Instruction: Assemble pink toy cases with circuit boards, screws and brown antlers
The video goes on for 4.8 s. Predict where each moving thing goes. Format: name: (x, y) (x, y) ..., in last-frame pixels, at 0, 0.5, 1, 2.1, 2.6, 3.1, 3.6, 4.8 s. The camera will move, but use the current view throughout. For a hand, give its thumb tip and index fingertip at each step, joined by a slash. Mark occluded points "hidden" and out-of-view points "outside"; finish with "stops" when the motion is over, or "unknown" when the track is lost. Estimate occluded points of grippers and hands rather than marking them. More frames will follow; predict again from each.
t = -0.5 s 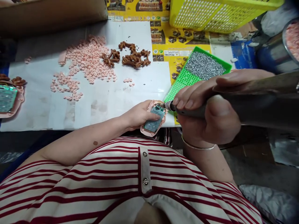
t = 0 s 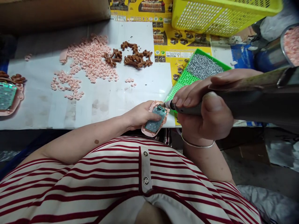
gray electric screwdriver: (243, 101) (247, 100) (270, 92) (261, 91) (261, 90) (246, 134) (239, 128) (247, 138)
pink toy case with fitted circuit board: (155, 119) (155, 119) (156, 118) (156, 118) (156, 118) (155, 115) (154, 116) (144, 114)
left hand: (164, 121)/(164, 113) (164, 121)/(164, 113) (166, 120)/(167, 110) (165, 120)/(167, 110) (166, 119)/(167, 110) (165, 118)/(166, 107) (164, 120)/(165, 106) (152, 117)/(150, 100)
right hand: (198, 104)/(200, 82) (194, 100)/(196, 82) (228, 90)/(232, 79) (219, 87)/(222, 79) (226, 84)/(230, 78) (226, 132)/(231, 118) (192, 125)/(196, 115) (220, 116)/(223, 112)

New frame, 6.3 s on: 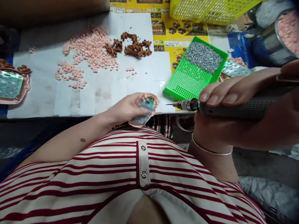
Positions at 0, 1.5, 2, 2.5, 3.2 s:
gray electric screwdriver: (250, 105) (229, 106) (230, 104) (230, 93) (264, 99)
pink toy case with fitted circuit board: (144, 110) (140, 99) (140, 99) (140, 99) (141, 92)
left hand: (152, 113)/(157, 103) (146, 99)/(146, 91) (146, 98)/(145, 90) (146, 99)/(146, 90) (148, 92)/(150, 85)

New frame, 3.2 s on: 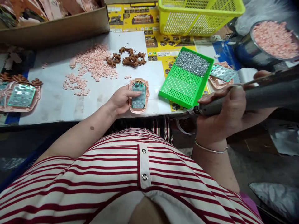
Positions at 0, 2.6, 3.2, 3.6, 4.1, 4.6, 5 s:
gray electric screwdriver: (252, 96) (207, 83) stops
pink toy case with fitted circuit board: (139, 96) hidden (92, 80) (88, 78) (91, 80) (96, 81) (98, 84)
brown antler piece: hidden hidden hidden (119, 65) (100, 60) (108, 80) (124, 70)
right hand: (226, 88)/(230, 84) (119, 105)/(123, 107) (119, 69)/(125, 74) (123, 64)/(116, 59) (114, 71)/(100, 59) (104, 75)/(109, 77) (122, 64)/(126, 65)

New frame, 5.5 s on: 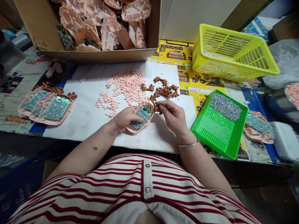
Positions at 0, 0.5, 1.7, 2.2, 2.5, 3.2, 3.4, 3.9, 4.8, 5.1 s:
pink toy case with fitted circuit board: (141, 117) (140, 119) (143, 122) (109, 118) (58, 115) (52, 106) (53, 103) (55, 106) (58, 111) (58, 111)
brown antler piece: (155, 104) (151, 104) (155, 112) (118, 104) (68, 103) (64, 96) (64, 94) (66, 95) (70, 96) (70, 96)
empty pink toy case shell: hidden hidden hidden hidden hidden hidden hidden hidden (148, 74) (162, 95)
brown-backed circuit board with wired speaker: hidden hidden hidden hidden hidden hidden hidden hidden (138, 94) (153, 111)
left hand: (145, 122)/(149, 115) (144, 123)/(149, 117) (147, 127)/(150, 122) (115, 117)/(110, 103) (69, 113)/(59, 102) (63, 108)/(45, 100) (70, 97)/(57, 86) (92, 39)/(89, 29) (141, 52)/(131, 51) (160, 80)/(149, 77)
right hand: (158, 106)/(154, 105) (157, 107)/(151, 107) (154, 107)/(151, 106) (153, 112)/(151, 109) (149, 116)/(146, 113) (148, 116)/(146, 116) (148, 115)/(146, 116) (149, 111)/(145, 116) (161, 101)/(152, 96) (183, 97)/(157, 97)

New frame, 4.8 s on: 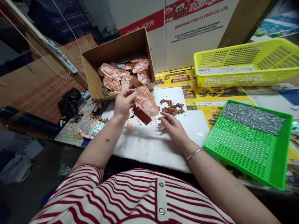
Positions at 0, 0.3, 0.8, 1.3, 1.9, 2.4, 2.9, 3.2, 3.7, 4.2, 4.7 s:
empty pink toy case shell: (146, 101) (158, 114) (158, 118) (147, 101) (134, 98) (134, 98) (149, 134) (154, 143) (157, 140) (158, 141) (157, 143)
brown-backed circuit board with wired speaker: (142, 115) (153, 126) (159, 140) (156, 124) (159, 118) (161, 121) (165, 142) (170, 150) (170, 150) (169, 149) (169, 154)
left hand: (138, 91)/(134, 91) (151, 104)/(147, 103) (159, 129)/(165, 108) (155, 108)/(152, 85) (147, 95)/(133, 85) (139, 109)/(134, 89) (135, 131)/(162, 121) (147, 136)/(171, 131) (147, 130)/(168, 124) (148, 131)/(168, 123) (149, 130)/(168, 127)
right hand: (160, 119)/(157, 115) (172, 113)/(158, 115) (165, 122)/(158, 124) (168, 113)/(151, 128) (159, 131)/(156, 124) (160, 127)/(160, 123) (169, 136)/(161, 136) (161, 136)/(161, 133) (165, 134)/(164, 131) (166, 135)/(166, 129) (165, 136)/(165, 132)

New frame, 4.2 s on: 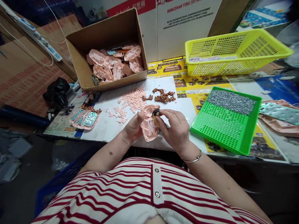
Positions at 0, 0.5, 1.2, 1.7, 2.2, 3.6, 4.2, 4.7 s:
empty pink toy case shell: (149, 123) (149, 125) (151, 130) (151, 131) (151, 129) (149, 145) stops
brown-backed circuit board with wired speaker: (160, 130) (160, 134) (161, 136) (160, 137) (159, 134) (158, 125) stops
left hand: (140, 112)/(159, 108) (141, 112)/(159, 111) (146, 118)/(163, 115) (147, 119)/(164, 115) (159, 118)/(161, 119) (156, 138)/(156, 132) (157, 140)/(158, 134) (155, 142)/(158, 136)
right hand: (157, 118)/(157, 112) (157, 120)/(156, 115) (159, 122)/(153, 114) (157, 122)/(154, 117) (156, 120)/(153, 113) (161, 118)/(161, 118) (156, 125)/(160, 117) (158, 128)/(163, 122)

